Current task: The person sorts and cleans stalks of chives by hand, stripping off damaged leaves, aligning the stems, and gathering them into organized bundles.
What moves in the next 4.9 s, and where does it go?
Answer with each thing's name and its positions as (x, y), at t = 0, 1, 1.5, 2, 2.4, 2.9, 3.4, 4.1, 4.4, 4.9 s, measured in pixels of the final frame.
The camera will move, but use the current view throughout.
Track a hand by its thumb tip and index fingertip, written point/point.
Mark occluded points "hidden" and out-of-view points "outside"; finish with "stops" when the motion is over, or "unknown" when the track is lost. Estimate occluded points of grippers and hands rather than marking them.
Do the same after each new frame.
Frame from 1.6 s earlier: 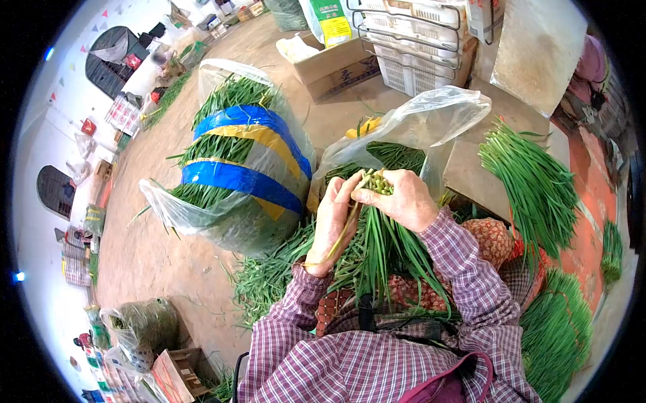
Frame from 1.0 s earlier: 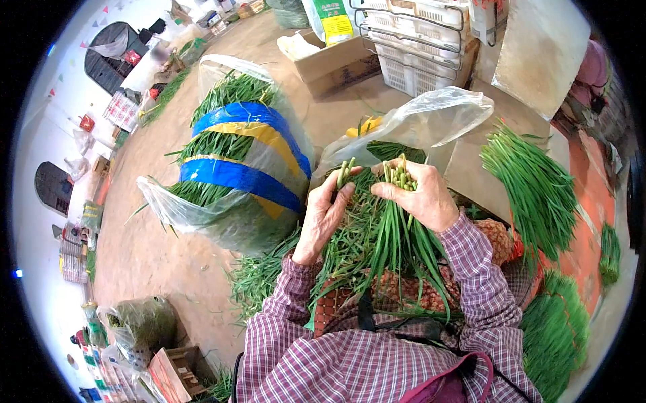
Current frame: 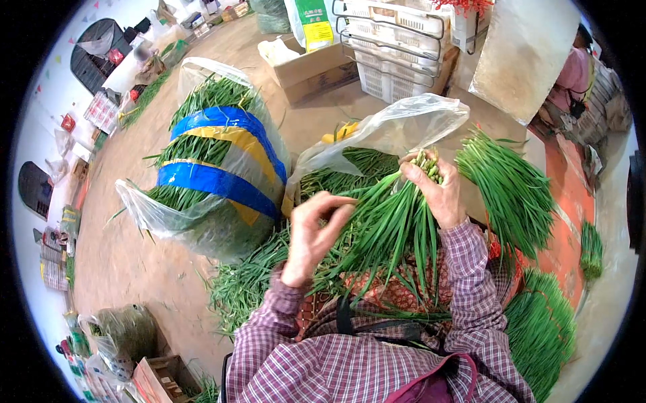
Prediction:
bunch of green chives: (400, 212) (399, 224) (397, 224) (412, 213) (386, 247) (384, 269) (384, 263) (368, 260) (295, 194) (300, 191)
left hand: (348, 208)/(350, 203) (331, 206)/(326, 199) (373, 193)/(372, 197) (334, 196)/(314, 161) (395, 220)/(391, 177) (396, 242)/(398, 219) (391, 238)/(397, 212) (374, 224)/(381, 206) (229, 136)/(232, 124) (226, 146)/(225, 133)
right hand: (406, 167)/(404, 163) (416, 194)/(416, 186) (414, 198)/(415, 190) (421, 177)/(419, 170) (370, 180)/(370, 170) (372, 159)/(372, 172) (393, 182)/(388, 148) (362, 199)/(341, 171) (368, 227)/(353, 206) (402, 228)/(405, 225)

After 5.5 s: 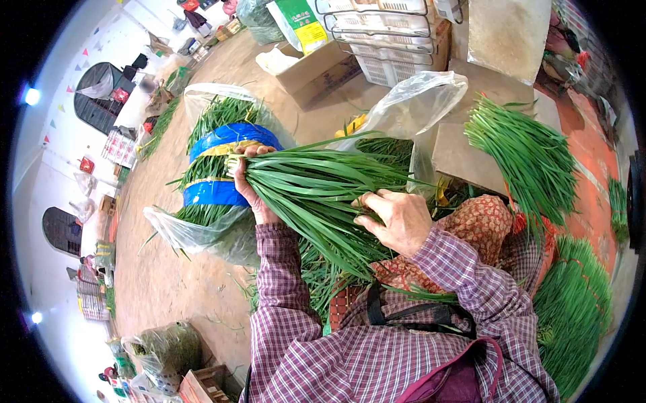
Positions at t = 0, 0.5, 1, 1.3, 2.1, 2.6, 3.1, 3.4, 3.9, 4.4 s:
bunch of green chives: (315, 189) (317, 188) (336, 174) (338, 176) stops
left hand: (240, 162)/(239, 150) (246, 156)/(250, 152) (261, 160)/(264, 156) (263, 160)/(265, 156) (269, 160)/(272, 156) (273, 157)/(275, 154) stops
right hand: (359, 221)/(364, 204) (353, 204)/(363, 198) (433, 170)/(430, 173) (406, 194)/(408, 190) (385, 186)/(390, 183) (375, 183)/(382, 171) (374, 187)/(384, 171) (383, 183)/(391, 169) (386, 182)/(388, 163) (375, 190)/(380, 173)

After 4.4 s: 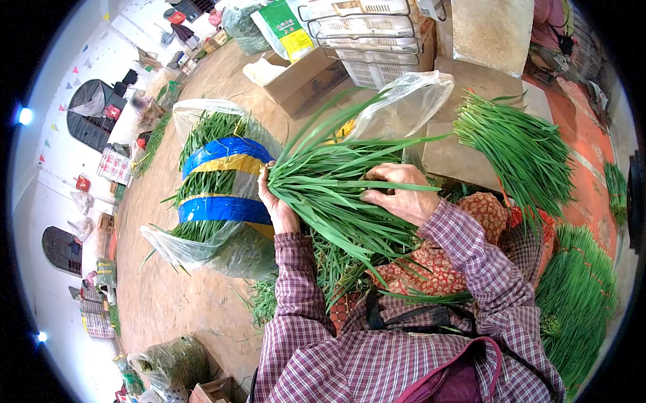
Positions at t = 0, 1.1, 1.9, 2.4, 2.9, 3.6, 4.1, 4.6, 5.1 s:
bunch of green chives: (331, 186) (337, 175) (342, 170) (334, 173) (406, 221) (441, 239) stops
left hand: (265, 171)/(266, 169) (265, 165)/(266, 164) (273, 161)/(277, 158) (259, 159)/(265, 155) (476, 265)/(480, 259) (491, 305)/(492, 297) (490, 305)/(492, 298) (489, 306)/(492, 297) (487, 310)/(489, 302)
right hand: (365, 198)/(369, 180) (424, 178)/(423, 184) (372, 201)/(379, 189) (394, 221)/(401, 223) (494, 197)/(496, 193) (464, 212)/(467, 206) (467, 180)/(473, 178) (470, 240)/(471, 233) (470, 205)/(475, 195)

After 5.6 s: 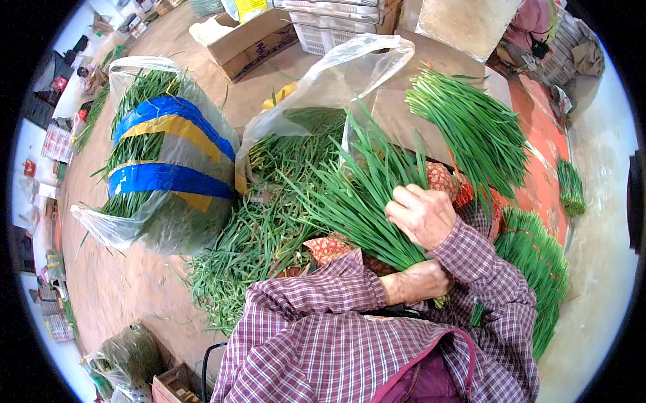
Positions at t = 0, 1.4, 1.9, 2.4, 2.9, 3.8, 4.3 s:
right hand: (393, 218)/(398, 212) (386, 203)/(399, 184) (391, 216)/(389, 203) (401, 188)/(404, 176) (416, 195)/(414, 198) (385, 174)/(391, 163) (391, 170)/(395, 164)

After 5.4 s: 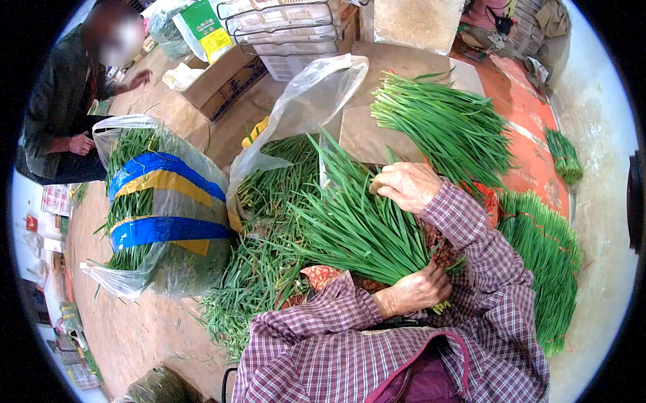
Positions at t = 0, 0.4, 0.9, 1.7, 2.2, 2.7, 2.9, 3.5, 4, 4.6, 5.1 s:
bunch of green chives: (368, 230) (369, 230) (372, 227) (315, 257) (255, 238) (256, 256) (241, 253) (248, 209) (242, 188) (320, 238) (338, 262)
left hand: (440, 293)/(438, 286) (440, 292)/(439, 285) (438, 294)/(440, 287) (271, 265)/(259, 243) (151, 241)/(145, 227) (159, 244)/(155, 233) (151, 249)/(146, 235) (168, 191)/(163, 179) (193, 163)/(206, 148) (232, 210)/(291, 151) (290, 209)/(305, 173)
right hand: (381, 190)/(380, 188) (384, 200)/(390, 192) (377, 180)/(378, 170) (401, 127)/(406, 122) (363, 132)/(357, 108) (280, 255)/(240, 211) (320, 235)/(303, 217) (324, 207)/(336, 93) (275, 225)/(259, 152) (344, 237)/(317, 255) (345, 215)/(355, 204)

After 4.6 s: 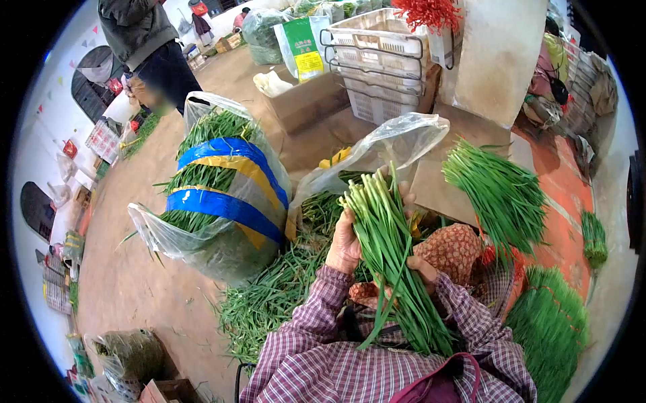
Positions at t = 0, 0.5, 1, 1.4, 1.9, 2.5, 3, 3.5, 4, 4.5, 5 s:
bunch of green chives: (392, 252) (399, 275) (405, 280) (409, 270) (387, 193) (461, 186) (514, 214) (542, 240) (560, 247) (571, 218) (492, 182)
left hand: (342, 206)/(386, 180) (378, 222)/(391, 200) (387, 220)/(400, 201) (396, 197)/(402, 192) (330, 122)/(331, 121) (451, 126)/(444, 116) (525, 172)/(518, 156) (560, 199)/(559, 186) (586, 242)/(586, 212) (575, 195)/(572, 178) (448, 111)/(447, 106)
right hand: (408, 256)/(378, 269) (418, 237)/(424, 232) (414, 216)/(421, 213) (414, 216)/(419, 193) (467, 247)/(464, 240) (468, 223)/(477, 215) (512, 243)/(510, 239) (513, 355)/(518, 323) (521, 266)/(570, 216) (566, 225)/(587, 199) (494, 185)/(494, 150)

